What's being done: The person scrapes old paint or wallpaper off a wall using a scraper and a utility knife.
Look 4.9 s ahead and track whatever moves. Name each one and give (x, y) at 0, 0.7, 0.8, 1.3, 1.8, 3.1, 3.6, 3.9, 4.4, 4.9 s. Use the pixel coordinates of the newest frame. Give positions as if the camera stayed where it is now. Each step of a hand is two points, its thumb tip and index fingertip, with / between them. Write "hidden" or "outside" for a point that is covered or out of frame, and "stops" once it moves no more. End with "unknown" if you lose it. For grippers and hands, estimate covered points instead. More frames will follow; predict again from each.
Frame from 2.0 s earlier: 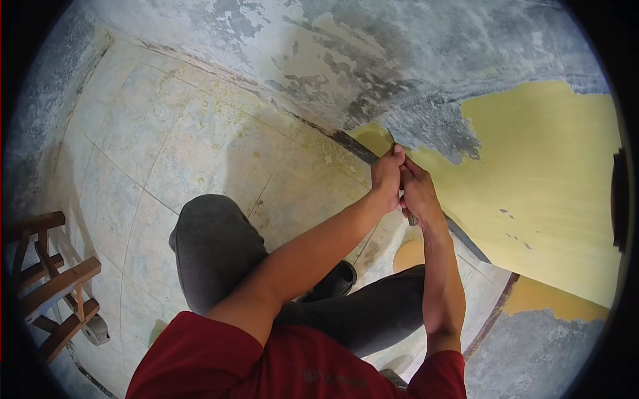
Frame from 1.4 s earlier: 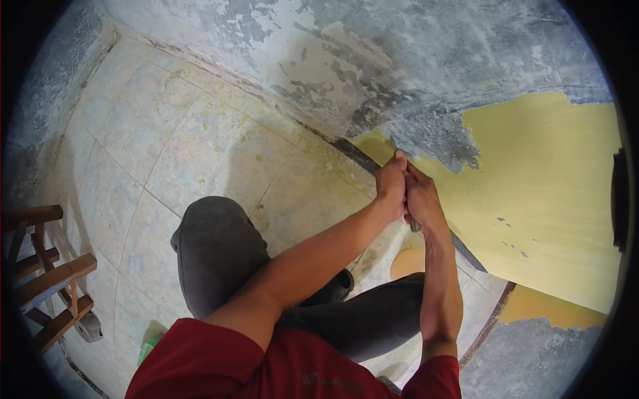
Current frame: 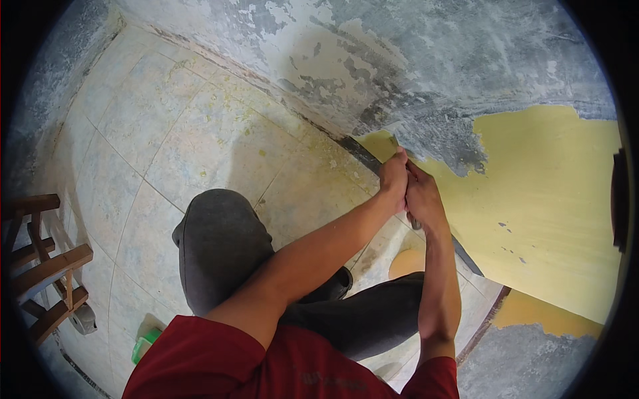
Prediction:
dark-bladed paint scraper: (405, 180) (406, 178) (406, 183) (404, 177) (403, 182) (422, 190) (420, 191) (422, 192) (421, 190) (413, 186)
left hand: (400, 153)/(413, 165) (398, 150)/(410, 163) (398, 151)/(412, 164) (394, 146)/(409, 155) (395, 147)/(408, 158) (426, 175)/(414, 163) (425, 177)/(409, 164) (423, 176)/(409, 164) (422, 173)/(409, 161) (414, 168)/(404, 161)
right hand: (409, 177)/(402, 164) (408, 170)/(402, 162) (408, 177)/(403, 167) (407, 172)/(400, 160) (408, 173)/(402, 163) (421, 194)/(419, 182) (415, 194)/(420, 178) (414, 193)/(417, 181) (414, 188)/(416, 177) (409, 181)/(410, 171)

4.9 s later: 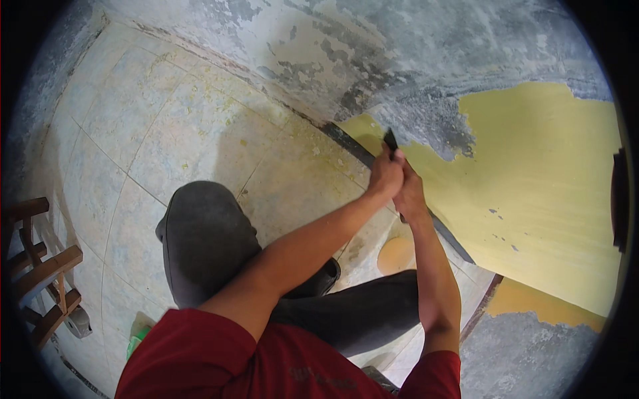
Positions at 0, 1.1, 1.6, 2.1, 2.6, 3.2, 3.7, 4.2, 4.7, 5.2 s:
left hand: (397, 153)/(387, 146) (393, 153)/(383, 142) (397, 154)/(391, 149) (397, 152)/(391, 149) (392, 147)/(392, 148) (393, 147)/(396, 149) (387, 144)/(388, 146) (395, 145)/(388, 145) (409, 156)/(406, 157) (398, 148)/(386, 145)

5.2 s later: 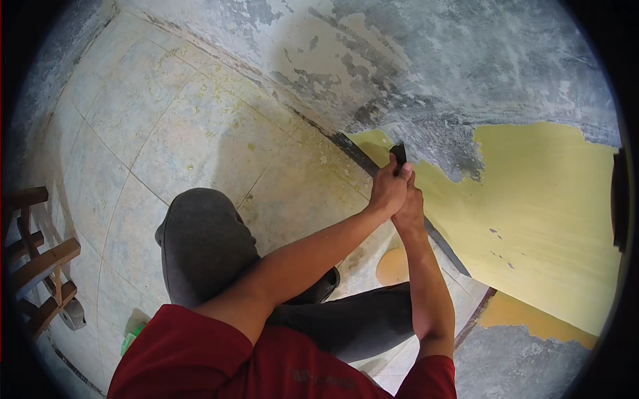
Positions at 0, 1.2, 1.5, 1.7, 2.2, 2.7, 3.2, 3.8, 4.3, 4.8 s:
dark-bladed paint scraper: (400, 184) (400, 188) (400, 183) (397, 184) (396, 180) (397, 186) (385, 175) (387, 175) (391, 181) (392, 177)
left hand: (409, 165)/(396, 160) (406, 159)/(401, 163) (405, 157)/(403, 164) (401, 159)/(397, 162) (405, 154)/(401, 161) (402, 158)/(403, 166) (394, 150)/(397, 159) (397, 153)/(398, 158) (399, 154)/(399, 160) (402, 157)/(398, 164)
right hand: (389, 185)/(404, 174) (386, 183)/(400, 171) (385, 181)/(403, 166) (384, 181)/(399, 168) (385, 176)/(399, 170) (384, 180)/(397, 173) (378, 174)/(390, 169) (379, 174)/(393, 169) (380, 172)/(393, 169) (376, 174)/(393, 163)

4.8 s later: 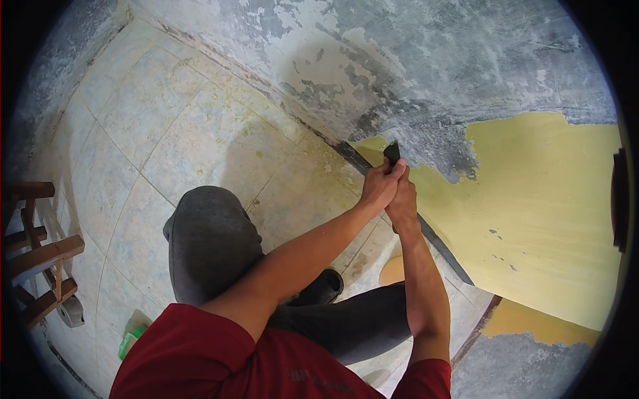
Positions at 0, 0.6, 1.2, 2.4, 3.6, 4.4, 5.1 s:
dark-bladed paint scraper: (394, 183) (398, 190) (398, 185) (402, 190) (405, 181) (423, 312) (424, 308)
left hand: (404, 162)/(400, 170) (410, 168)/(402, 177) (406, 165)/(400, 168) (410, 169)/(406, 174) (414, 156)/(399, 153) (431, 278)/(439, 274) (411, 287)/(421, 278)
right hand: (379, 179)/(395, 169) (378, 173)/(393, 163) (384, 183)/(399, 169) (387, 179)/(401, 171) (398, 177)/(408, 169) (421, 307)/(420, 304) (419, 311)/(423, 309)

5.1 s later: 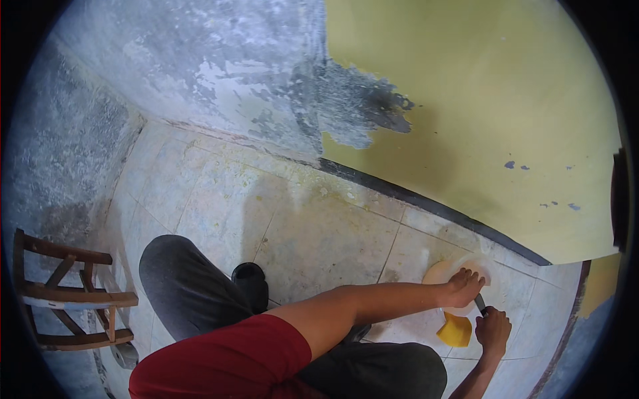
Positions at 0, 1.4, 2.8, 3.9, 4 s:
dark-bladed paint scraper: (487, 317) (486, 339) (380, 171) (368, 164) (374, 171)
left hand: (468, 295)/(478, 281) (469, 306)/(475, 298) (379, 156)/(370, 153) (363, 138)/(376, 152) (364, 142)/(373, 155)
right hand: (482, 323)/(487, 318) (480, 349)/(495, 326) (367, 175)/(379, 161) (356, 165)/(370, 152) unknown

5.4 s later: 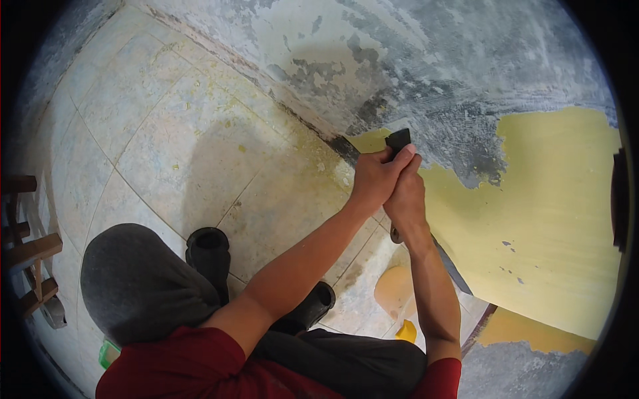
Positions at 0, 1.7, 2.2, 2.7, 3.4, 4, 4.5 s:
dark-bladed paint scraper: (398, 180) (396, 180) (395, 170) (399, 178) (394, 179) (397, 181) (388, 169)
left hand: (409, 155)/(407, 168) (415, 153)/(405, 170) (408, 140)/(403, 156) (412, 148)/(405, 162) (411, 156)/(405, 168) (412, 150)/(411, 160) (405, 136)/(401, 154)

